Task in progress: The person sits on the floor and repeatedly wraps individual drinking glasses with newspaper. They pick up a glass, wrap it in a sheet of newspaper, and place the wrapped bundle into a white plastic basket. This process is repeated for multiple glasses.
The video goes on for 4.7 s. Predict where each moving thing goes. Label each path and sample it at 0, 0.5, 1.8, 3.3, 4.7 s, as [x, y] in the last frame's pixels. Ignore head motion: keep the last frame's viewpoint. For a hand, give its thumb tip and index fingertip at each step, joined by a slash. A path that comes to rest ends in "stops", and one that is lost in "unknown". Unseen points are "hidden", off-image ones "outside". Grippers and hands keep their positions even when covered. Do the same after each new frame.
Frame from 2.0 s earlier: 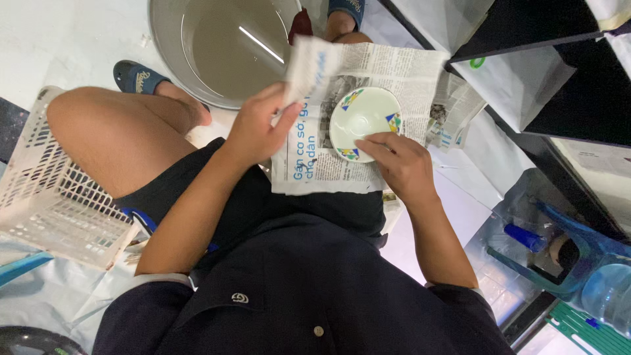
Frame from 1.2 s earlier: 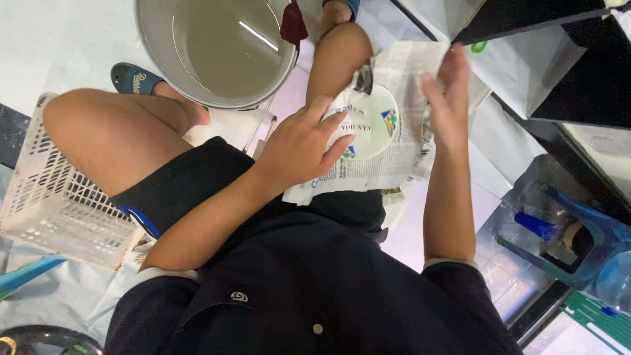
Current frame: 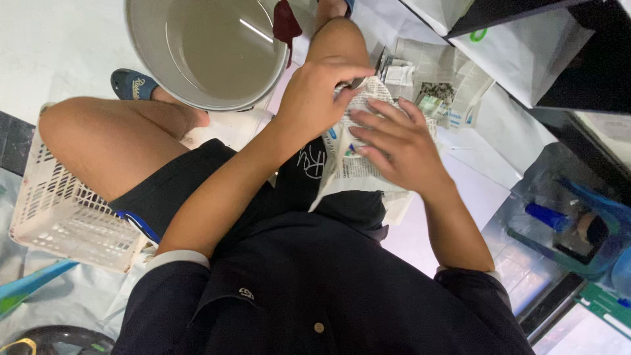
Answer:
newspaper sheet with blue 'Gần cơ sở' headline: [355, 138] [372, 140] [345, 140] [332, 133] [301, 139]
left hand: [354, 91]/[368, 73] [345, 102]/[360, 102] [376, 135]/[370, 95] [339, 169]/[328, 88] [268, 135]/[242, 92]
right hand: [360, 151]/[354, 132] [410, 149]/[409, 132] [336, 188]/[332, 146] [324, 136]/[326, 121] [331, 116]/[327, 109]

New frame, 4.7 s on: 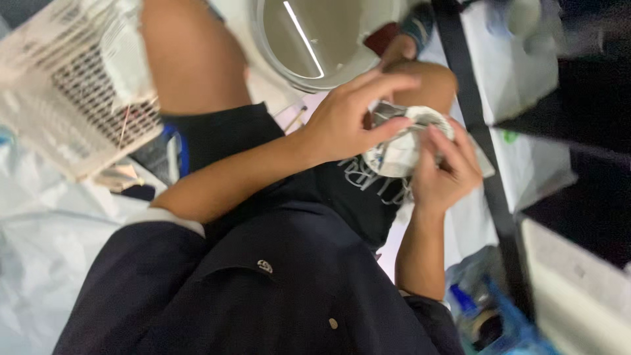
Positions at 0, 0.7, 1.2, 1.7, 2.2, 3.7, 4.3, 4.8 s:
newspaper sheet with blue 'Gần cơ sở' headline: [404, 141] [115, 58] [156, 87] [158, 86] [150, 64] hidden hidden hidden
newspaper sheet with blue 'Xây dựng' headline: hidden hidden hidden hidden hidden [482, 192] [463, 191] [603, 284]
left hand: [403, 125]/[406, 74] [74, 52]/[89, 63] [144, 94]/[138, 95] [133, 76]/[133, 79] [151, 50]/[142, 42] [457, 206]/[475, 200] [444, 210]/[462, 202] [452, 218]/[478, 112]
right hand: [426, 134]/[432, 127] [165, 176]/[143, 149] [186, 174]/[169, 177] [183, 175]/[166, 175] [181, 167]/[163, 162] [394, 172]/[392, 168] [422, 186]/[424, 179] [477, 215]/[530, 230]

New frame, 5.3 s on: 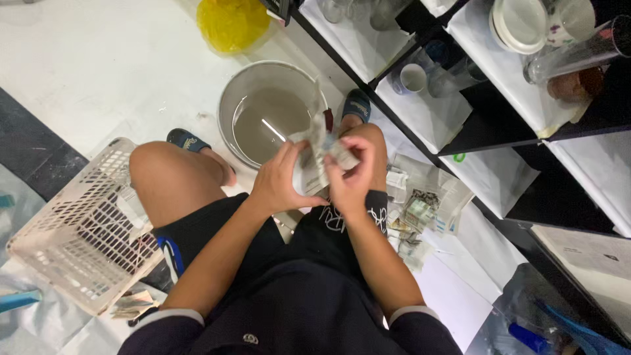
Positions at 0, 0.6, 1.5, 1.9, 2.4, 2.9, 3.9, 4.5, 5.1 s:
newspaper sheet with blue 'Xây dựng' headline: [320, 153] [279, 126] [358, 155] [378, 120] [390, 106] [378, 138] [400, 121] [403, 142] [393, 132]
blue mug with white interior: [408, 79] [408, 79] [408, 79] [408, 79] [409, 70] [454, 112] [363, 169] stops
left hand: [327, 206]/[310, 145] [303, 197]/[298, 170] [301, 144]/[303, 147] [309, 124]/[310, 128] [315, 126]/[316, 131] [312, 131]/[313, 134] [340, 173]/[354, 159] [337, 187]/[347, 167] [351, 184]/[351, 167]
right hand: [328, 161]/[347, 144] [319, 154]/[321, 142] [413, 157]/[416, 156] [414, 112]/[408, 109] [397, 84]/[403, 79] [442, 133]/[449, 127] [365, 186]/[368, 181] [417, 162]/[423, 154] [359, 196]/[363, 171]

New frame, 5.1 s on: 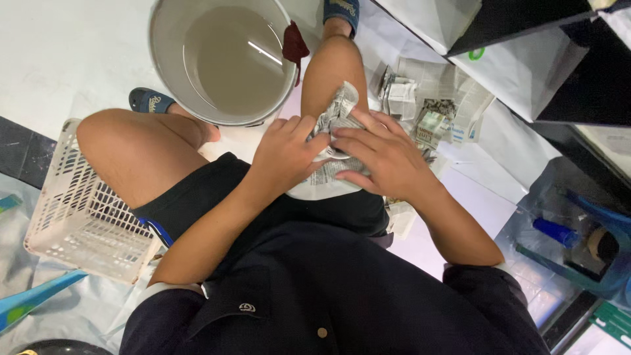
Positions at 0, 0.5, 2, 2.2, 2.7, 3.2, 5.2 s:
newspaper sheet with blue 'Xây dựng' headline: [333, 143] [317, 161] [314, 161] [316, 169] [310, 165] [314, 149] [77, 195]
left hand: [329, 159]/[324, 140] [349, 129]/[356, 95] [328, 129]/[343, 94] [331, 145]/[322, 91] [307, 187]/[309, 185] [325, 161]/[333, 147] [94, 199]/[79, 194]
right hand: [339, 174]/[339, 143] [331, 187]/[329, 143] [341, 181]/[340, 146] [349, 169]/[350, 153] [336, 166]/[328, 134] [337, 170]/[330, 132] [205, 254]/[184, 217]

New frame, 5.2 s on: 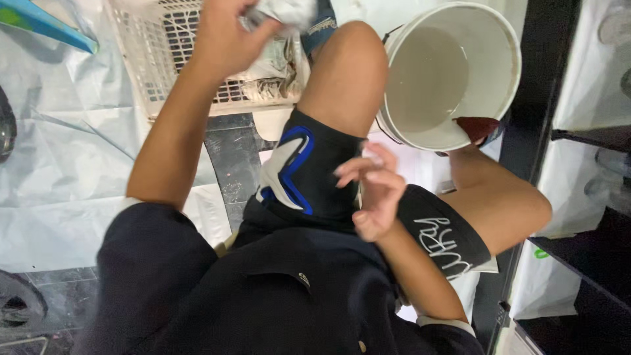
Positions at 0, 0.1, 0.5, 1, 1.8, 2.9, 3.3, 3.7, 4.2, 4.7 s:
newspaper sheet with blue 'Xây dựng' headline: [281, 12] [256, 7] [256, 24] [257, 13] hidden hidden hidden hidden hidden hidden
torn newspaper sheet with blue 'biển' headline: hidden hidden hidden hidden [430, 195] [430, 195] [449, 208] [466, 260] [495, 234] [476, 148]
left hand: [278, 28]/[275, 8] [259, 16]/[248, 2] [268, 49]/[265, 42] [295, 54]/[290, 42] [460, 300]/[470, 298] [514, 300]/[503, 304] [513, 312]/[510, 311] [523, 297]/[541, 281] [475, 276]/[592, 232] [489, 163]/[500, 136]
right hand: [358, 215]/[374, 169] [323, 215]/[323, 170] [270, 191]/[269, 160] [277, 188]/[270, 171] [466, 266]/[465, 257] [427, 207]/[420, 206] [445, 226]/[440, 219] [489, 307]/[478, 293] [541, 242]/[559, 246] [482, 187]/[515, 156]

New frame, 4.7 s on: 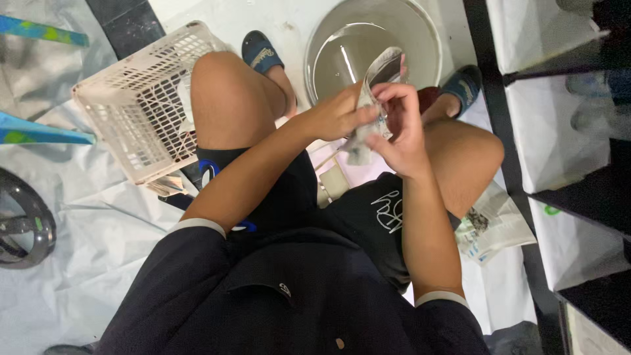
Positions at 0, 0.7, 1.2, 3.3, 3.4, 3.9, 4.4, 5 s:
torn newspaper sheet with blue 'biển' headline: [375, 104] [382, 89] [364, 77] [421, 149] [429, 170] [433, 165] [448, 169] [445, 189]
small plain white saucer: hidden hidden hidden hidden outside [612, 202] [454, 181] [454, 185]
left hand: [375, 112]/[392, 84] [351, 57]/[360, 60] [338, 35]/[344, 48] [424, 131]/[427, 127] [431, 140]/[435, 140] [445, 145]/[449, 134] [429, 151]/[437, 138] [434, 185]/[446, 174]
right hand: [364, 136]/[383, 96] [446, 85]/[439, 89] [402, 99]/[422, 75] unknown

